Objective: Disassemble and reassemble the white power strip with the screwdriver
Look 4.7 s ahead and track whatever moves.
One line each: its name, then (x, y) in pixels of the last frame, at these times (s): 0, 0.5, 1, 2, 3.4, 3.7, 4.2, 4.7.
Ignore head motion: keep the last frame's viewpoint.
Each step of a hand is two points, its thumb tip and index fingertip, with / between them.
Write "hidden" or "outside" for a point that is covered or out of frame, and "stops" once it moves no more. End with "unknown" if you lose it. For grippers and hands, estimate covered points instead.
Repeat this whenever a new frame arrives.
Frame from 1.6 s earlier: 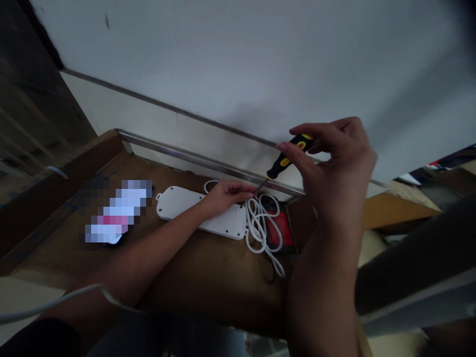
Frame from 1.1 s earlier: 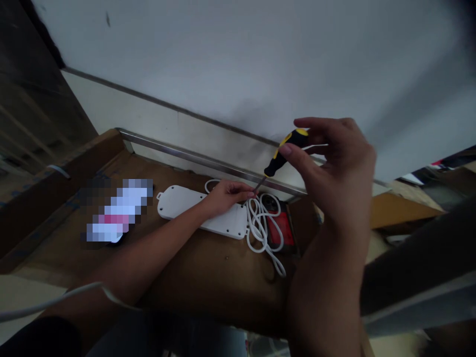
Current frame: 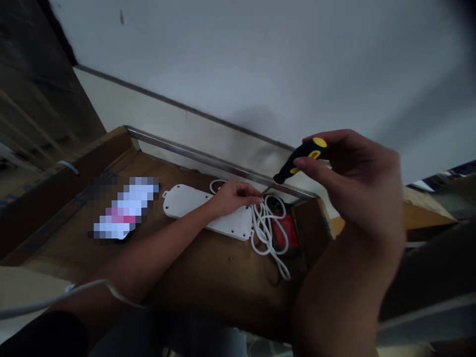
right hand: (291, 161)/(305, 144) (281, 148)/(323, 143) (289, 153)/(310, 130) (288, 155)/(316, 146) (286, 161)/(302, 140) (276, 153)/(302, 147) (280, 152)/(310, 144) (287, 152)/(306, 146)

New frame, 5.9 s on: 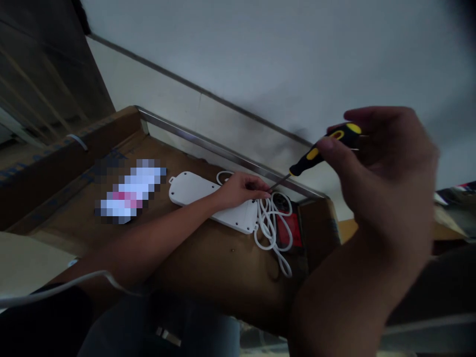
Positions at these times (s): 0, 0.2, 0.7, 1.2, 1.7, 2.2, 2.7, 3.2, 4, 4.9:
black and yellow screwdriver: (307, 162) (307, 162) (312, 165) (318, 166) (320, 166) (324, 170) (316, 164) (310, 160) (308, 158) (334, 156)
left hand: (273, 198)/(269, 193) (274, 199)/(268, 193) (273, 200)/(268, 194) (268, 187)/(270, 178) (267, 185)/(264, 181) (266, 183)/(264, 184) (267, 194)/(254, 203) (245, 236)/(261, 197) (244, 236)/(261, 196) (252, 205)/(251, 204)
right hand: (314, 149)/(340, 120) (316, 151)/(334, 129) (315, 159)/(338, 110) (326, 160)/(337, 124) (333, 149)/(337, 126) (339, 136)/(352, 148) (329, 153)/(330, 137) (323, 152)/(328, 130) (305, 142)/(323, 129) (344, 131)/(358, 124)

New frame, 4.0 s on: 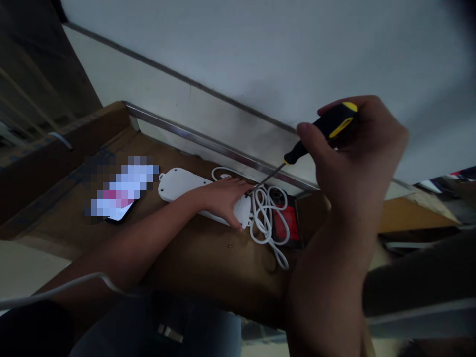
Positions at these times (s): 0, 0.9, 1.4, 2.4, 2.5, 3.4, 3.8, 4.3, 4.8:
black and yellow screwdriver: (301, 149) (328, 146) (311, 142) (284, 145) (284, 145) (285, 149) (291, 150) (296, 153) (295, 157)
small metal screw: hidden (250, 194) hidden hidden hidden hidden hidden (228, 248) (228, 248)
left hand: (240, 232)/(257, 191) (248, 200)/(247, 199) (213, 237)/(216, 245) (221, 248)/(220, 245) (220, 247)/(221, 246) (251, 301)/(251, 314) (283, 242)/(249, 247) (262, 171)/(260, 174) (264, 171)/(264, 184)
right hand: (299, 133)/(317, 118) (337, 119)/(352, 111) (324, 113)/(337, 116) (276, 136)/(295, 111) (280, 140)/(299, 109) (282, 125)/(300, 126) (284, 135)/(300, 121) (300, 137)/(325, 124) (296, 146)/(313, 126)

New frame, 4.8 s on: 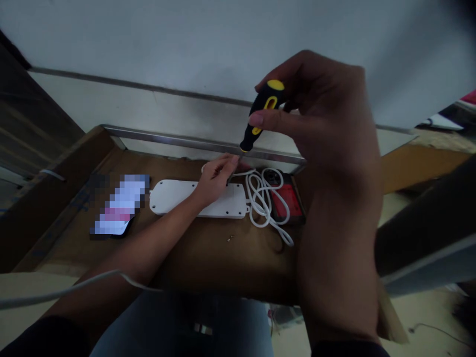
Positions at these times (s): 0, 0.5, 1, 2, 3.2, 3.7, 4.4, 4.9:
black and yellow screwdriver: (252, 134) (245, 127) (236, 125) (243, 120) (238, 121) (240, 114) (244, 118) (243, 114)
left hand: (240, 156)/(248, 169) (241, 157)/(249, 164) (222, 141)/(238, 138) (258, 127)/(248, 120) (253, 104)/(252, 100) (256, 131)/(245, 126) (248, 135)/(239, 124) (251, 136)/(239, 122)
right hand: (245, 123)/(261, 98) (239, 112)/(250, 80) (234, 111)/(248, 85) (235, 102)/(244, 83) (234, 103)/(250, 67) (243, 104)/(243, 88) (230, 106)/(250, 86) (232, 105)/(259, 79)

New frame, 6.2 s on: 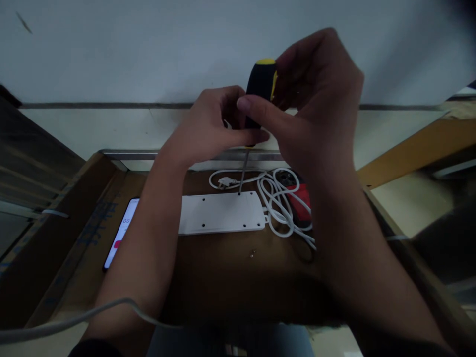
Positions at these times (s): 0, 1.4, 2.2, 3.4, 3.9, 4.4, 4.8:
black and yellow screwdriver: (255, 117) (260, 116) (261, 114) (263, 113) (271, 104) (261, 164) (255, 198)
left hand: (269, 138)/(254, 128) (259, 139)/(261, 129) (267, 141)/(257, 134) (261, 137)/(256, 127) (264, 135)/(264, 123) (284, 186)/(290, 162) (223, 218)/(224, 216)
right hand: (252, 111)/(273, 76) (253, 110)/(268, 88) (257, 118)/(271, 62) (242, 98)/(272, 98) (253, 84)/(274, 89) unknown

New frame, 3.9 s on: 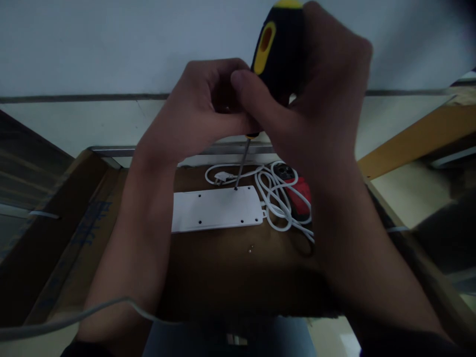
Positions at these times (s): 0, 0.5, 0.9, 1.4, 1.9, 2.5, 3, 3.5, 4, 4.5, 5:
black and yellow screwdriver: (264, 89) (255, 157) (250, 193) (269, 175) (269, 176) (296, 167) (311, 171) (318, 175) (300, 187) (291, 166) (273, 178)
small metal screw: hidden hidden (249, 282) (242, 246) (243, 245) hidden hidden (243, 254) stops
left hand: (258, 125)/(257, 111) (279, 179)/(285, 153) (219, 215)/(220, 212) (233, 225)/(232, 224) (238, 262)/(244, 240) (240, 256)/(244, 245) (233, 252)/(240, 243) (226, 251)/(234, 234) (231, 242)/(234, 228) (295, 191)/(278, 171) (283, 185)/(272, 172)

